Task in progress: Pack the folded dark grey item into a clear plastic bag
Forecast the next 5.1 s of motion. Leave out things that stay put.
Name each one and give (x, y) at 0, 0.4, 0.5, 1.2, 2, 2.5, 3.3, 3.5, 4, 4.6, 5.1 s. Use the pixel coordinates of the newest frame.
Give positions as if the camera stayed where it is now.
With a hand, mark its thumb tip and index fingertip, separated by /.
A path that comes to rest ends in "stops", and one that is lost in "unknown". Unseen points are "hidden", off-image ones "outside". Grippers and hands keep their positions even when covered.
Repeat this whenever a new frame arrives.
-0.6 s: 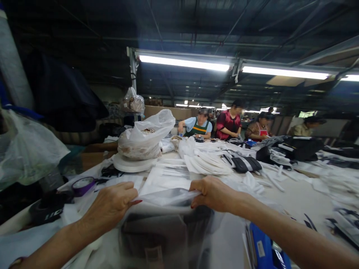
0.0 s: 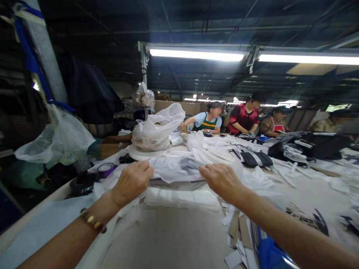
clear plastic bag with folded dark grey item: (177, 169) (173, 234) (171, 242) (173, 240) (172, 241) (173, 239) (172, 238) (173, 237) (174, 233) stops
left hand: (150, 169)/(149, 178) outside outside outside outside outside outside outside outside outside outside
right hand: (207, 174)/(202, 176) outside outside outside outside outside outside outside outside outside (214, 268)/outside

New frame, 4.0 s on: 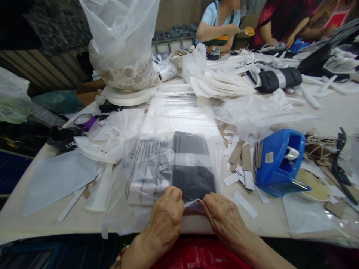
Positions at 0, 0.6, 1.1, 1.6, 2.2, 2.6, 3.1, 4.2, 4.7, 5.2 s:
clear plastic bag with folded dark grey item: (170, 172) (170, 172) (171, 171) (167, 172) (163, 167) (164, 167) (169, 173) (169, 169) stops
left hand: (180, 203)/(184, 210) (182, 197)/(181, 203) (183, 196)/(180, 202) (183, 193)/(180, 202) (183, 194)/(182, 203) (183, 193)/(182, 202) (186, 194)/(184, 199) (179, 197)/(183, 202) stops
right hand: (204, 200)/(206, 211) (201, 197)/(207, 208) (213, 195)/(223, 200) (271, 181)/(271, 182) (310, 178)/(302, 183) (292, 196)/(285, 202) (222, 223)/(225, 234) (192, 192)/(199, 193) (186, 195)/(197, 190) (192, 192)/(196, 187)

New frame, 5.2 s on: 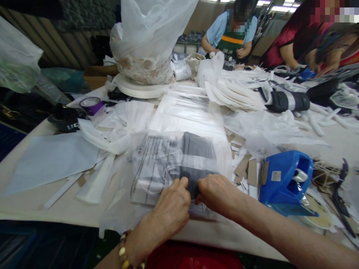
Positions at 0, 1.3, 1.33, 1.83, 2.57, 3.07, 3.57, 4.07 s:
clear plastic bag with folded dark grey item: (175, 170) (171, 173) (171, 173) (172, 169) (171, 169) (169, 171) (164, 169) (169, 169)
left hand: (183, 201)/(186, 208) (101, 227)/(116, 218) (101, 226)/(115, 219) (100, 221)/(109, 213) (90, 213)/(94, 216) (87, 214)/(98, 210) (77, 230)/(87, 236) (102, 199)/(106, 202)
right hand: (197, 198)/(201, 193) (187, 199)/(189, 202) (187, 199)/(188, 202) (185, 196)/(189, 199) (185, 197)/(191, 196) (184, 198)/(190, 195) unknown

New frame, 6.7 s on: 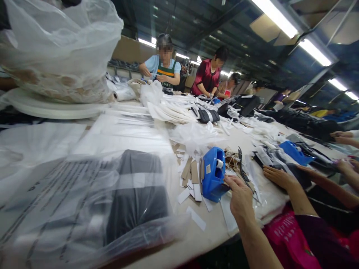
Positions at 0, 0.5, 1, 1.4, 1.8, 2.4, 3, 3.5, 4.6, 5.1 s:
clear plastic bag with folded dark grey item: hidden hidden (88, 214) (56, 228) (61, 223) (61, 223) (53, 235) (107, 208) (118, 206) (116, 208)
right hand: (227, 178)/(225, 184) (219, 203)/(222, 206) unknown

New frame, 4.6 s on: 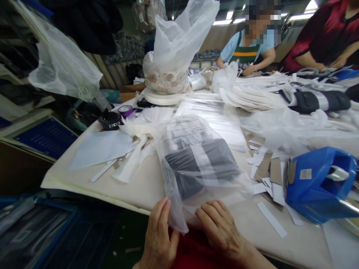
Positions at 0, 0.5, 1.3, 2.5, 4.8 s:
clear plastic bag with folded dark grey item: (199, 164) (199, 165) (198, 165) (192, 163) (188, 166)
left hand: (171, 222)/(169, 204) (180, 214)/(182, 204) (176, 213)/(183, 203) (209, 223)/(218, 215) (158, 192)/(167, 189)
right hand: (206, 223)/(196, 217) (216, 239)/(201, 230) (188, 195)/(182, 187) (243, 184)/(250, 175) unknown

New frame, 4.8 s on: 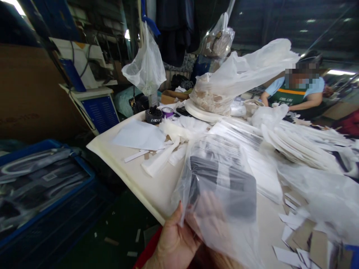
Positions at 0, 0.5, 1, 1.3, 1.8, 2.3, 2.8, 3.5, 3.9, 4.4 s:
left hand: (184, 202)/(191, 203) (184, 212)/(184, 217) (173, 228)/(178, 223) (167, 224)/(165, 211) (166, 220)/(167, 224) (171, 232)/(168, 216) (164, 220)/(165, 223) (170, 233)/(171, 232) (171, 248)/(182, 244) (174, 230)/(180, 218)

